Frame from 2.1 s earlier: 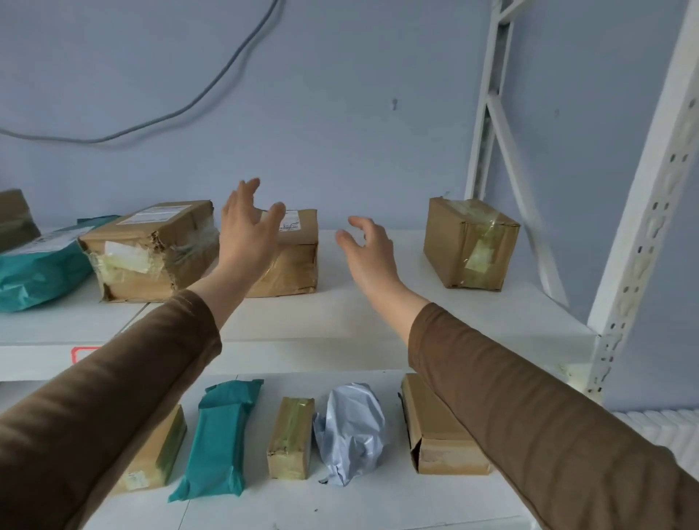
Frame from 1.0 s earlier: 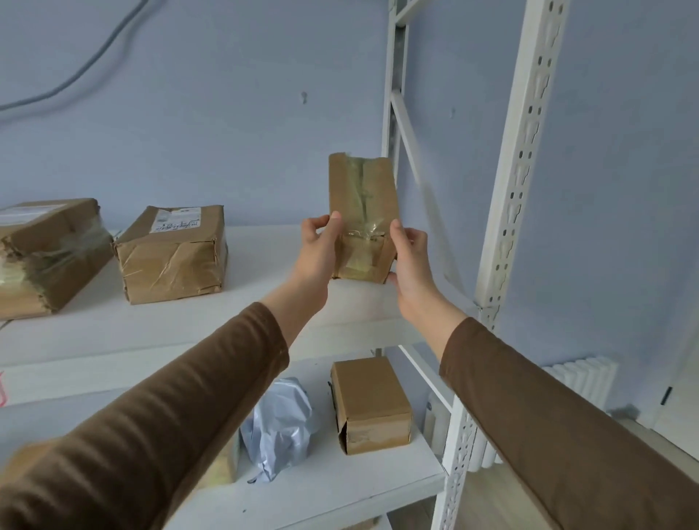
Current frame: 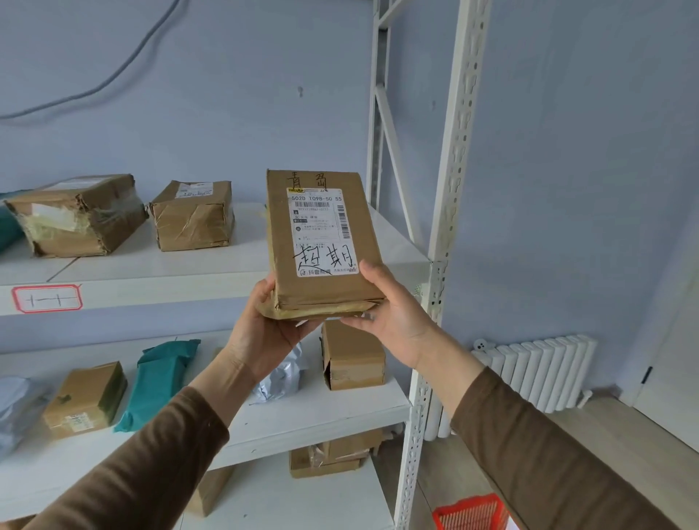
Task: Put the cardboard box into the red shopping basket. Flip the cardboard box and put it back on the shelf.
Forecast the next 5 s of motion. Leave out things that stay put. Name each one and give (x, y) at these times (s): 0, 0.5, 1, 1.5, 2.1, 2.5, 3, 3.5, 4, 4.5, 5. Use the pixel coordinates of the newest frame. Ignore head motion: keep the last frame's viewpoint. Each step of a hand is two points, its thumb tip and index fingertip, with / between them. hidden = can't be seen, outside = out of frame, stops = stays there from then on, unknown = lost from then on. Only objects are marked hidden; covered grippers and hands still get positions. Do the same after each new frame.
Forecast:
taped cardboard box with handwritten label: (322, 243) (342, 254) (429, 324) (491, 400) (588, 482) (572, 495) (548, 527) outside outside stops
left hand: (282, 278)/(307, 271) (293, 262)/(330, 259) (401, 333)/(416, 332) (465, 395)/(479, 401) (585, 485)/(570, 493) (564, 486)/(551, 498) outside outside outside outside (516, 529)/(520, 529)
right hand: (356, 268)/(347, 259) (371, 289)/(375, 264) (460, 359)/(454, 346) (522, 422)/(516, 416) (638, 494)/(620, 497) (603, 503)/(599, 510) (580, 528)/outside outside outside outside (533, 516)/(531, 519)

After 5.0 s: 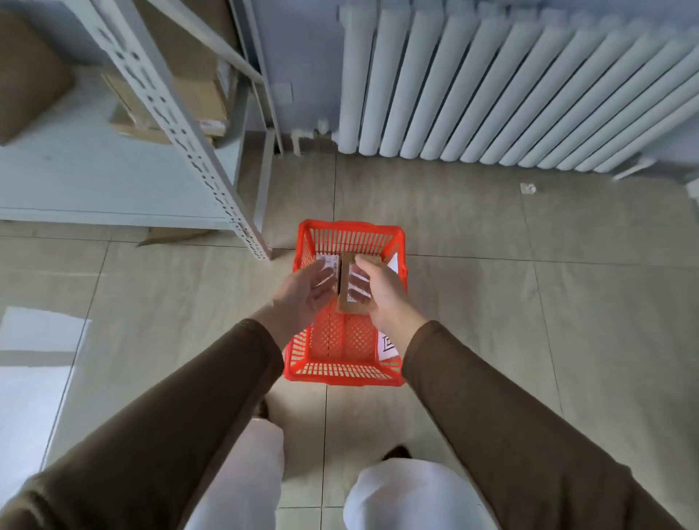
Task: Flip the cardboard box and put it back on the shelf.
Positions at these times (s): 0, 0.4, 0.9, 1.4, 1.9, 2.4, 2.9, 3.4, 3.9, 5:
left hand: (325, 264)/(331, 266) outside/(60, 25) unknown
right hand: (357, 258)/(351, 260) outside/(130, 24) unknown

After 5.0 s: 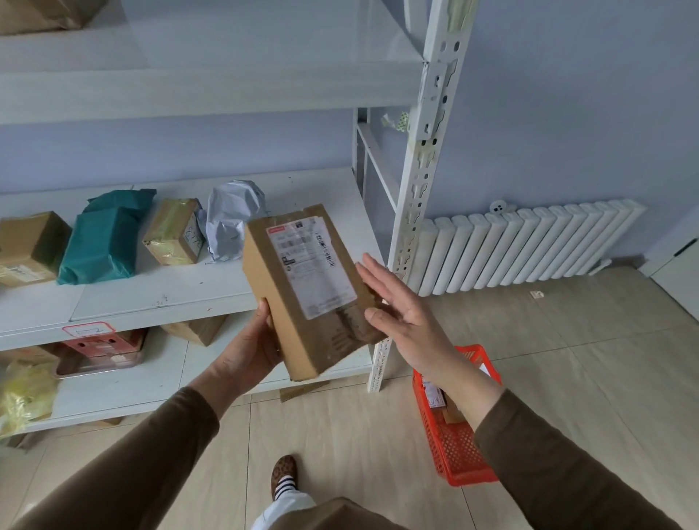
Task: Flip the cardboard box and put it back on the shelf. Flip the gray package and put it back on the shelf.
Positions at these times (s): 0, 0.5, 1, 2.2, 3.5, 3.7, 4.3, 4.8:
plain brown cardboard box with shipping label: (312, 291) (334, 253) (332, 210) (330, 196) stops
gray plastic package: (232, 217) (232, 217) (232, 217) (237, 217) (282, 295) (308, 281) (315, 306) (271, 276)
left hand: (272, 293)/(297, 298) (299, 259)/(329, 266) (318, 219)/(326, 209) (229, 220)/(230, 220) (266, 307)/(299, 308) (297, 332)/(300, 305) (267, 318)/(290, 267) (206, 277)/(192, 263)
right hand: (363, 311)/(360, 262) (347, 261)/(346, 258) (358, 210)/(348, 208) (243, 212)/(248, 209) (348, 269)/(345, 289) (365, 277)/(348, 280) (386, 272)/(354, 291) (301, 281)/(305, 283)

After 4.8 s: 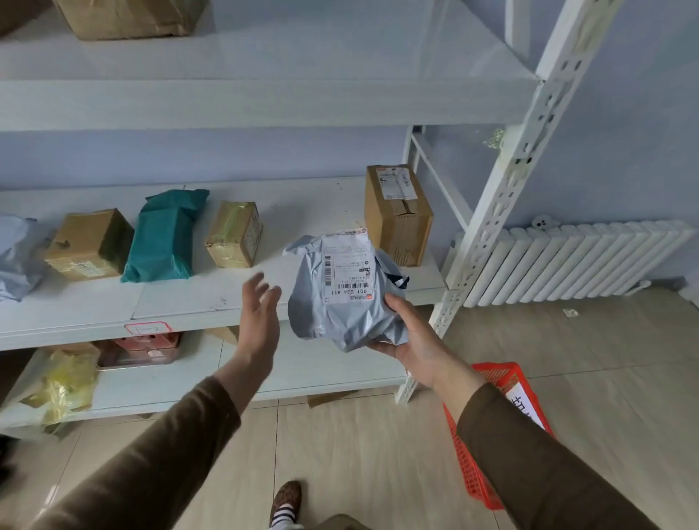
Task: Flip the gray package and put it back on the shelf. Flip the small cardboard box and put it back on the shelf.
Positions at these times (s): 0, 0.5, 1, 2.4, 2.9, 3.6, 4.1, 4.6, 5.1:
gray plastic package: (345, 288) (304, 233) (315, 214) stops
small cardboard box with yellow tape: (234, 233) (234, 233) (234, 233) (240, 248) (277, 322) (243, 332) (241, 321) (234, 286) (224, 228)
left hand: (284, 287)/(267, 271) (302, 243)/(284, 246) (315, 219)/(295, 230) (217, 256)/(226, 254) (264, 395)/(242, 321) (209, 338)/(244, 323) (208, 327)/(249, 322) (221, 310)/(220, 306) (213, 241)/(223, 229)
right hand: (382, 297)/(375, 297) (321, 225)/(331, 247) (328, 220)/(352, 221) (240, 251)/(259, 254) (293, 359)/(282, 332) (240, 389)/(251, 337) (224, 382)/(259, 312) (254, 311)/(254, 300) (241, 240)/(234, 232)

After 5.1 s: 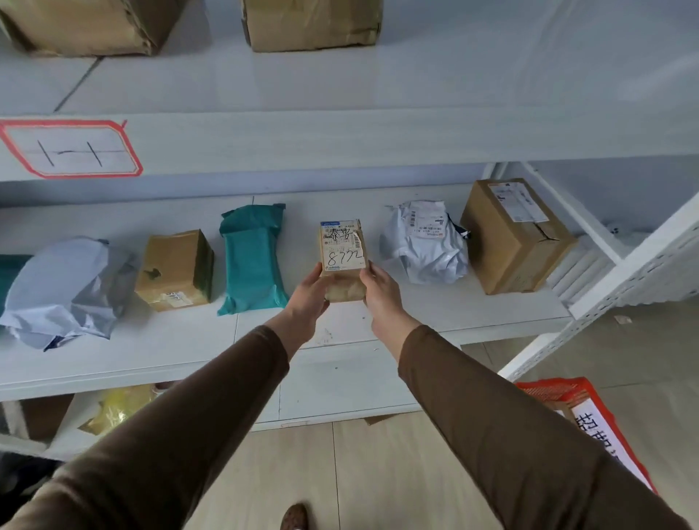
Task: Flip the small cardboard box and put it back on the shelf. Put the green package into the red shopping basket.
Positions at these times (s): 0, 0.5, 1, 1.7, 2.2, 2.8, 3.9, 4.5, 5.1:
long green plastic package: (252, 258) (252, 258) (252, 258) (279, 290) (333, 415) (353, 403) (413, 414) (569, 414) outside
left hand: (336, 274)/(342, 259) (334, 264)/(325, 252) (242, 266)/(224, 248) (263, 367)/(257, 341) (336, 480)/(287, 411) outside/(323, 433) (410, 491)/(398, 450) (562, 469)/(533, 434) outside
right hand: (360, 270)/(352, 262) (365, 263)/(359, 252) (271, 274)/(284, 257) (289, 345)/(314, 327) (380, 477)/(368, 443) (347, 494)/(396, 403) (443, 494)/(441, 451) (591, 481)/(591, 458) outside

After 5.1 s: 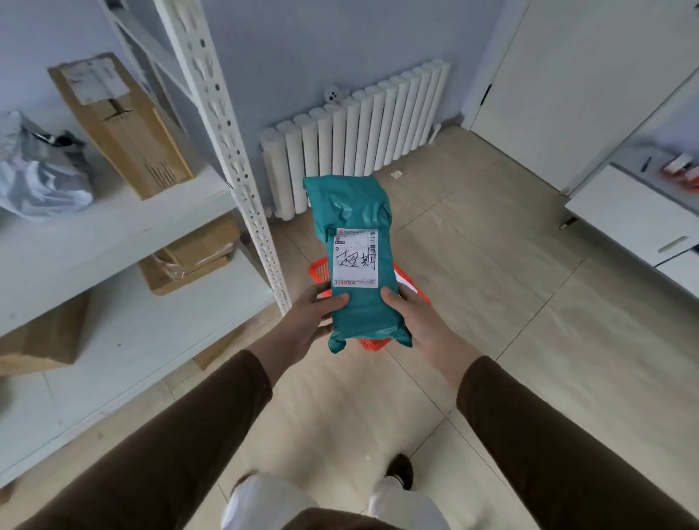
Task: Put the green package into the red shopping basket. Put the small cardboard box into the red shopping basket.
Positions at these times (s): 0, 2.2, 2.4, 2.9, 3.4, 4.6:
long green plastic package: (357, 261) (361, 317) (359, 318) (361, 317) (361, 308) (361, 308)
left hand: (351, 297)/(341, 285) (368, 331)/(353, 329) (367, 335)/(350, 328) (371, 326)/(355, 324) (365, 298)/(345, 301) outside
right hand: (375, 287)/(375, 281) (371, 321)/(368, 321) (371, 323)/(368, 324) (375, 322)/(373, 320) (378, 286)/(376, 282) outside

